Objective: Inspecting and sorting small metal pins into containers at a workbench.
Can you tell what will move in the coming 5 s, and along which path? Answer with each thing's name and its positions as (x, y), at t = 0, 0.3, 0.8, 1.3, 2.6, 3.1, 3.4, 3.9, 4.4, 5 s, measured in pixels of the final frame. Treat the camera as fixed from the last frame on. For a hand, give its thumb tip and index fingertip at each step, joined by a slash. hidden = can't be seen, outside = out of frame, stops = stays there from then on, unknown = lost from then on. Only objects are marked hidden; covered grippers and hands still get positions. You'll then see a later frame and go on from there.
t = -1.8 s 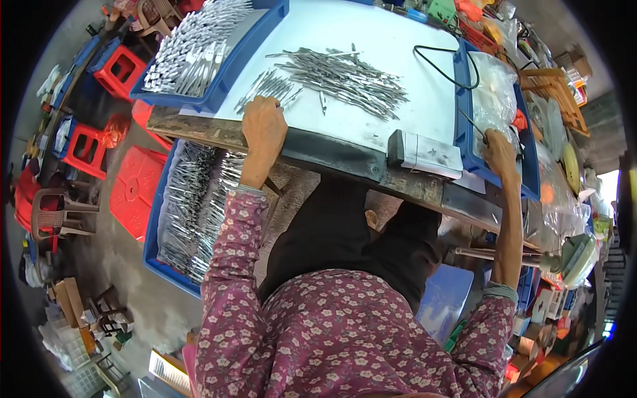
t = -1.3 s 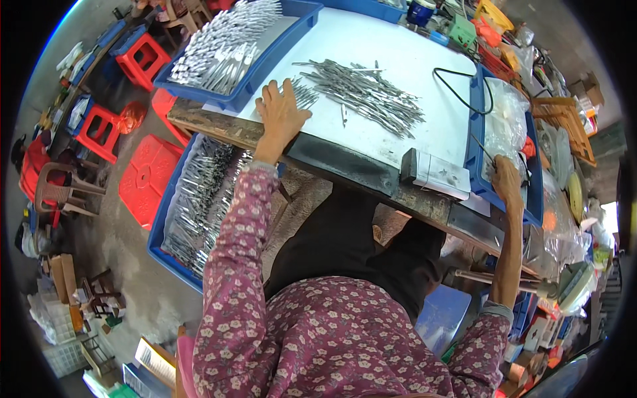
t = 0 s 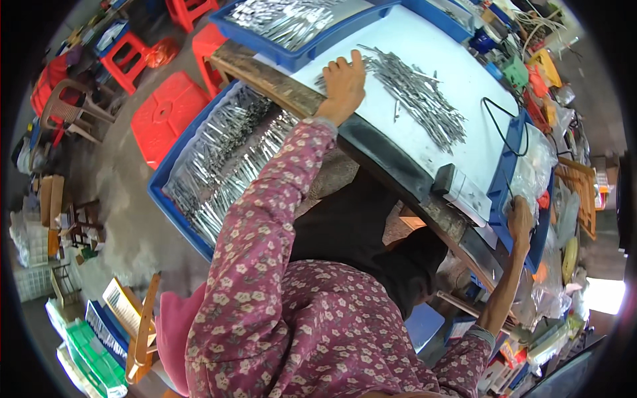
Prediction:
small bundle of metal pins: (336, 75) (343, 74) (342, 58) (367, 70) (354, 60) (284, 95) (268, 142) (265, 129) (270, 128) (277, 136)
left hand: (353, 79)/(354, 59) (353, 76)/(359, 59) (351, 73)/(341, 48) (364, 78)/(367, 62) (362, 78)/(347, 54) (294, 95)/(286, 79) (274, 139)/(272, 141) (261, 145)/(261, 137) (273, 138)/(265, 136) (284, 147)/(276, 150)

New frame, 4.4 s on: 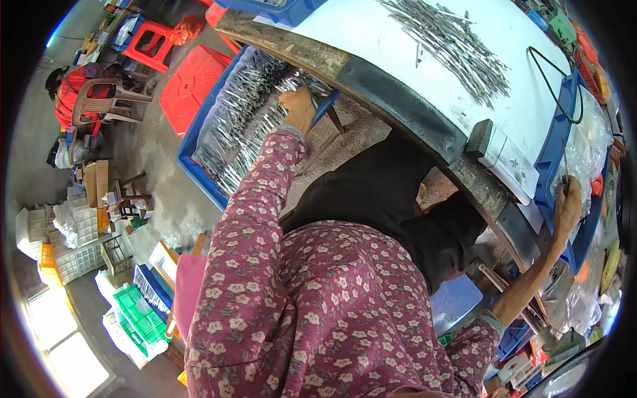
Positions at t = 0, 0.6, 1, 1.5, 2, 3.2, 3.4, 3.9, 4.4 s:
left hand: (301, 95)/(293, 93) (307, 103)/(299, 107) (309, 109)/(298, 104) (309, 105)/(295, 97) (305, 103)/(296, 95) (300, 110)/(318, 98) (302, 110)/(320, 98) (323, 92)/(328, 74) (326, 93)/(336, 74)

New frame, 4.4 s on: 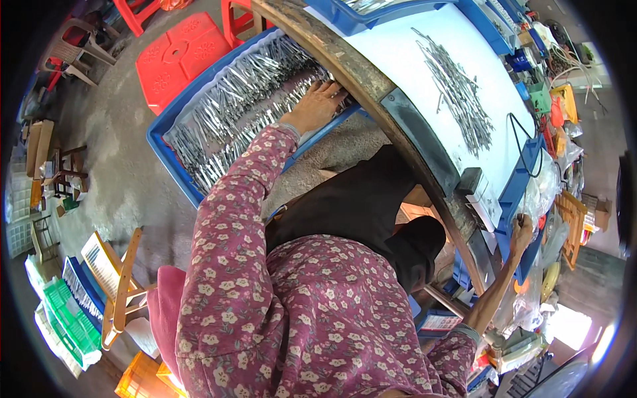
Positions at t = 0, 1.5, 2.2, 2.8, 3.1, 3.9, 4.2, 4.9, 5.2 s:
left hand: (331, 105)/(345, 91) (326, 90)/(324, 92) (331, 106)/(330, 111) (330, 108)/(338, 100) (329, 112)/(340, 104) (327, 113)/(339, 104) (329, 110)/(339, 103) (331, 108)/(339, 104) (339, 108)/(345, 105)

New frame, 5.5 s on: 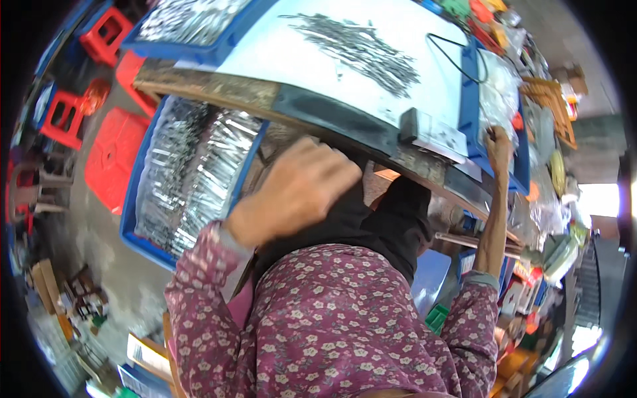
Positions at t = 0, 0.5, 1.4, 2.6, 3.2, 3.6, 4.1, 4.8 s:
thin metal tool with black handle: (491, 129) (487, 126) (480, 121) (500, 132) (515, 139) (460, 162) (442, 196) (431, 201)
slim metal pin: hidden hidden hidden hidden (395, 75) (432, 150) (430, 156) (423, 161)
left hand: (333, 183)/(349, 174) (495, 340)/(506, 297) (471, 304)/(496, 282) (357, 71)/(368, 67) (389, 74)/(393, 68) (422, 142)/(425, 138) (424, 150)/(427, 148) (416, 154)/(420, 152)
right hand: (488, 135)/(490, 131) (485, 134)/(486, 129) (484, 133)/(484, 128) (488, 136)/(488, 133) (493, 138)/(496, 133) (448, 165)/(454, 149) (440, 184)/(444, 167) (437, 190)/(436, 171)

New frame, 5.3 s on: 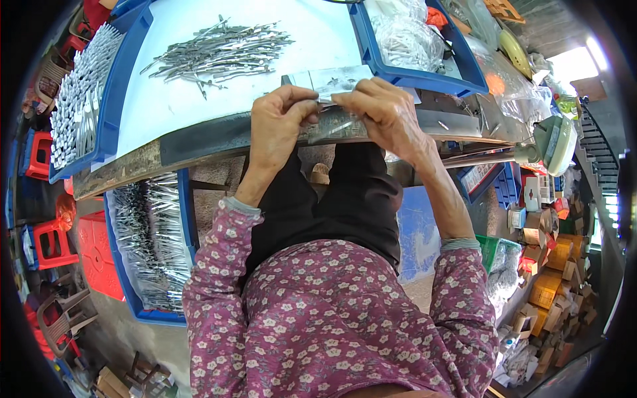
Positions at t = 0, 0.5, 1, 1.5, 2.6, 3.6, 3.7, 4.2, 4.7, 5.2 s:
thin metal tool with black handle: (356, 117) (368, 54) (368, 49) (400, 43) (401, 67) (402, 45) (398, 43) (399, 43) (406, 44) (438, 60)
slim metal pin: (324, 101) (326, 89) (325, 91) (332, 90) (331, 90) (303, 85) (249, 97) (178, 112) stops
left hand: (313, 104)/(317, 97) (312, 92)/(312, 88) (316, 94)/(314, 92) (316, 93)/(314, 93) (315, 93)/(314, 92) (290, 95)/(287, 92) (245, 103)/(243, 101) (174, 114)/(174, 110) (194, 84)/(198, 72) (190, 85)/(192, 75)
right hand: (364, 112)/(341, 100) (345, 66)/(342, 57) (342, 62)/(352, 59) (370, 45)/(376, 48) (372, 70)/(378, 73) (406, 54)/(406, 51) (410, 57)/(411, 51) (413, 56)/(413, 51) (420, 59)/(419, 52) (414, 61)/(411, 59)

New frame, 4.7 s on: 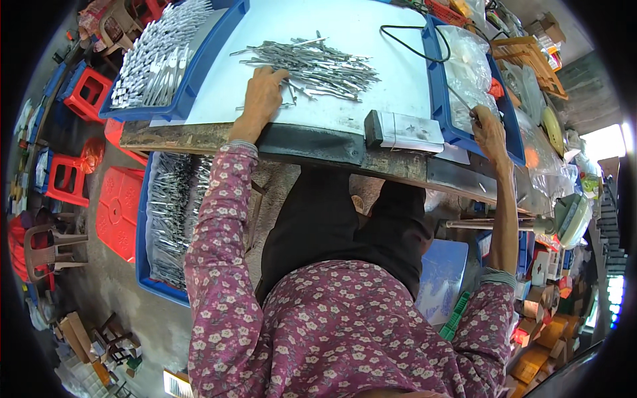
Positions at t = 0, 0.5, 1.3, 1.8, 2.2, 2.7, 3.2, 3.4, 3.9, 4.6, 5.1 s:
thin metal tool with black handle: (469, 108) (494, 130) (446, 167) (410, 198) (407, 193) (417, 131) (435, 104) (443, 109) (469, 112) (496, 119) (461, 104)
slim metal pin: hidden hidden (411, 161) (405, 159) (400, 157) (402, 135) (400, 135) (399, 134) (406, 135) (418, 136) (404, 126)
left hand: (280, 86)/(287, 76) (276, 85)/(282, 77) (399, 150)/(398, 147) (400, 147)/(402, 151) (398, 144)/(399, 150) (395, 129)/(394, 124) (394, 134)/(392, 131) (393, 134)/(391, 132) (393, 134)/(392, 131) (403, 135)/(405, 130) (389, 129)/(390, 126)
right hand: (477, 125)/(477, 118) (475, 127)/(472, 125) (444, 169)/(444, 159) (425, 186)/(422, 169) (422, 186)/(417, 169) (430, 136)/(424, 130) (416, 116)/(419, 109) (423, 114)/(430, 111) (447, 109)/(452, 114) (481, 121)/(483, 121) (467, 114)/(466, 107)

